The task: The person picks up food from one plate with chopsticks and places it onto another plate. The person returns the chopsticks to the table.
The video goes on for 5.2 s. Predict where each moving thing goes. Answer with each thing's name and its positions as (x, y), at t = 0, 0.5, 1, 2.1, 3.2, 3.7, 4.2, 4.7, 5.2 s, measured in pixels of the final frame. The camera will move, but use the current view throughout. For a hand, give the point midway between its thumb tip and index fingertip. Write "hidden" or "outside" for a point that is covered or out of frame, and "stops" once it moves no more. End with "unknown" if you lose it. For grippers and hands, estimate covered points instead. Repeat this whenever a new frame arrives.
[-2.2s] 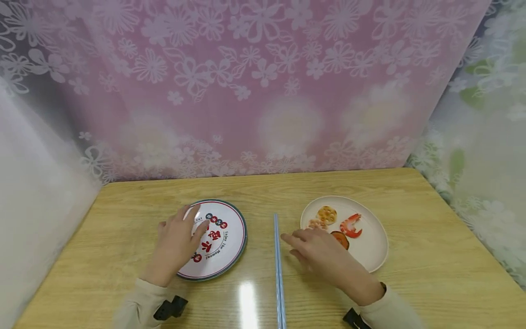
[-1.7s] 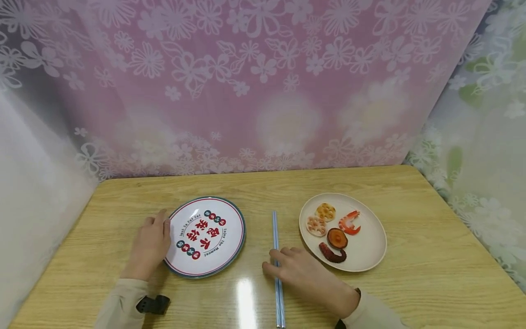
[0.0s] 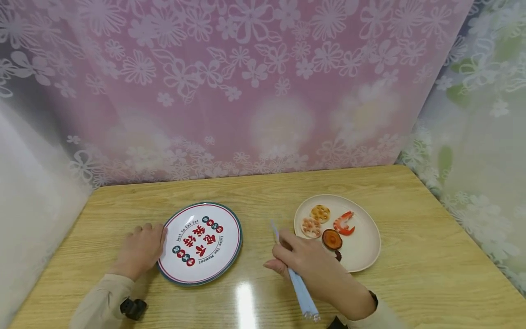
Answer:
pair of light blue chopsticks: (294, 272) (365, 220) (368, 207) (361, 202) (367, 201) (367, 201) (363, 201) (354, 200) (349, 200)
golden lotus root slice: (321, 213) (321, 213) (321, 213) (320, 211) (323, 201) (321, 199) (315, 198) (310, 197) (303, 196)
right hand: (280, 262) (340, 216) (350, 201) (351, 196) (360, 192) (359, 190) (353, 192) (346, 191) (340, 191)

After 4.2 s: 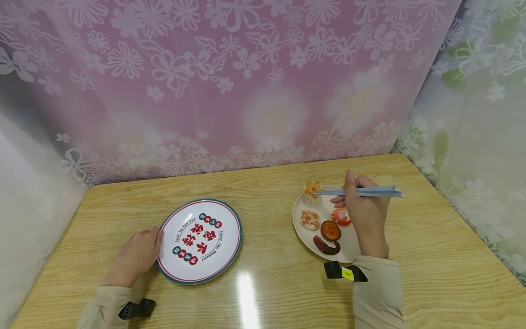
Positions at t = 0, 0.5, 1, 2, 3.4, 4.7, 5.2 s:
pair of light blue chopsticks: (358, 192) (350, 192) (344, 192) (297, 202) (255, 214) (230, 241) (235, 240)
golden lotus root slice: (311, 190) (306, 189) (299, 189) (259, 200) (219, 215) (196, 222) (197, 224)
right hand: (349, 183) (342, 183) (336, 183) (290, 195) (248, 207) (222, 234) (229, 231)

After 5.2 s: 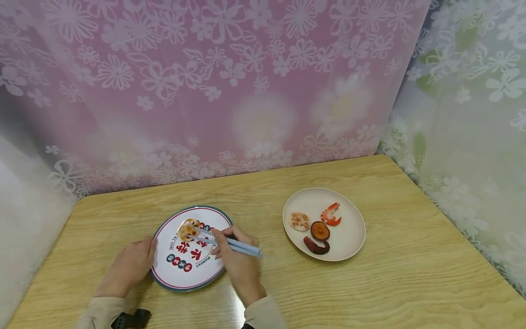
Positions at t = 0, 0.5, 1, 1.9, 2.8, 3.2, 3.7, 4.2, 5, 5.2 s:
pair of light blue chopsticks: (226, 242) (232, 242) (252, 230) (345, 225) (381, 237) (368, 231) (362, 231) (362, 228) (358, 225) (347, 224)
red shrimp: (330, 215) (330, 215) (330, 215) (330, 215) (330, 215) (325, 208) (315, 207) (313, 207) (310, 206) (306, 202)
right hand: (219, 233) (224, 230) (250, 220) (345, 211) (386, 221) (368, 215) (360, 211) (359, 213) (347, 212) (338, 211)

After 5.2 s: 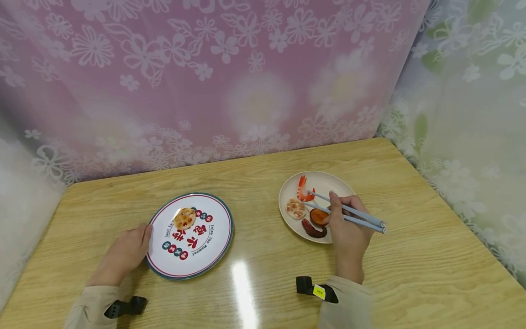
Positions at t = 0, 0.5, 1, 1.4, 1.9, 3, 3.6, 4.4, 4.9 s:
pair of light blue chopsticks: (346, 212) (337, 213) (334, 215) (341, 214) (334, 213) (337, 213) (337, 213) (330, 211) (321, 210)
red shrimp: (304, 190) (303, 187) (302, 183) (299, 187) (298, 186) (302, 187) (300, 187) (292, 187) (283, 185)
right hand: (336, 199) (336, 199) (335, 199) (345, 201) (333, 200) (340, 198) (338, 197) (331, 195) (321, 194)

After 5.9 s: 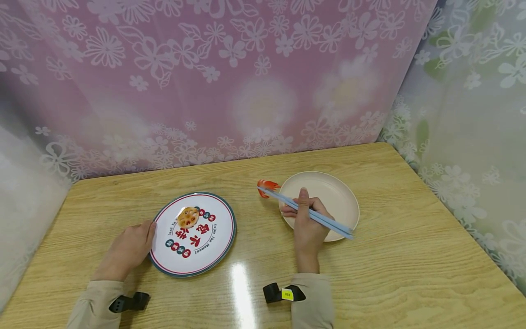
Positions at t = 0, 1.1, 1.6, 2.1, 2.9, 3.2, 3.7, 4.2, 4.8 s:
pair of light blue chopsticks: (304, 210) (282, 212) (273, 212) (267, 214) (256, 218) (255, 217) (262, 215) (273, 213) (301, 203)
red shrimp: (266, 187) (244, 192) (234, 199) (227, 205) (218, 218) (218, 218) (215, 214) stops
right hand: (304, 196) (279, 198) (270, 200) (262, 202) (252, 208) (251, 210) (258, 207) (268, 205) (292, 196)

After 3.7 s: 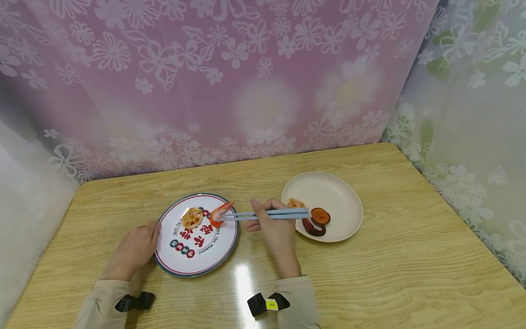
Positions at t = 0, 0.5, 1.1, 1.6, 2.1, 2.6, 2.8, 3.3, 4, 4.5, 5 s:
pair of light blue chopsticks: (265, 215) (275, 213) (304, 203) (333, 198) (341, 196) (335, 193) (335, 193) (337, 192) (341, 192) (339, 193) (335, 193)
right hand: (261, 207) (271, 205) (294, 196) (318, 190) (326, 189) (322, 186) (323, 186) (324, 184) (329, 184) (327, 186) (321, 185)

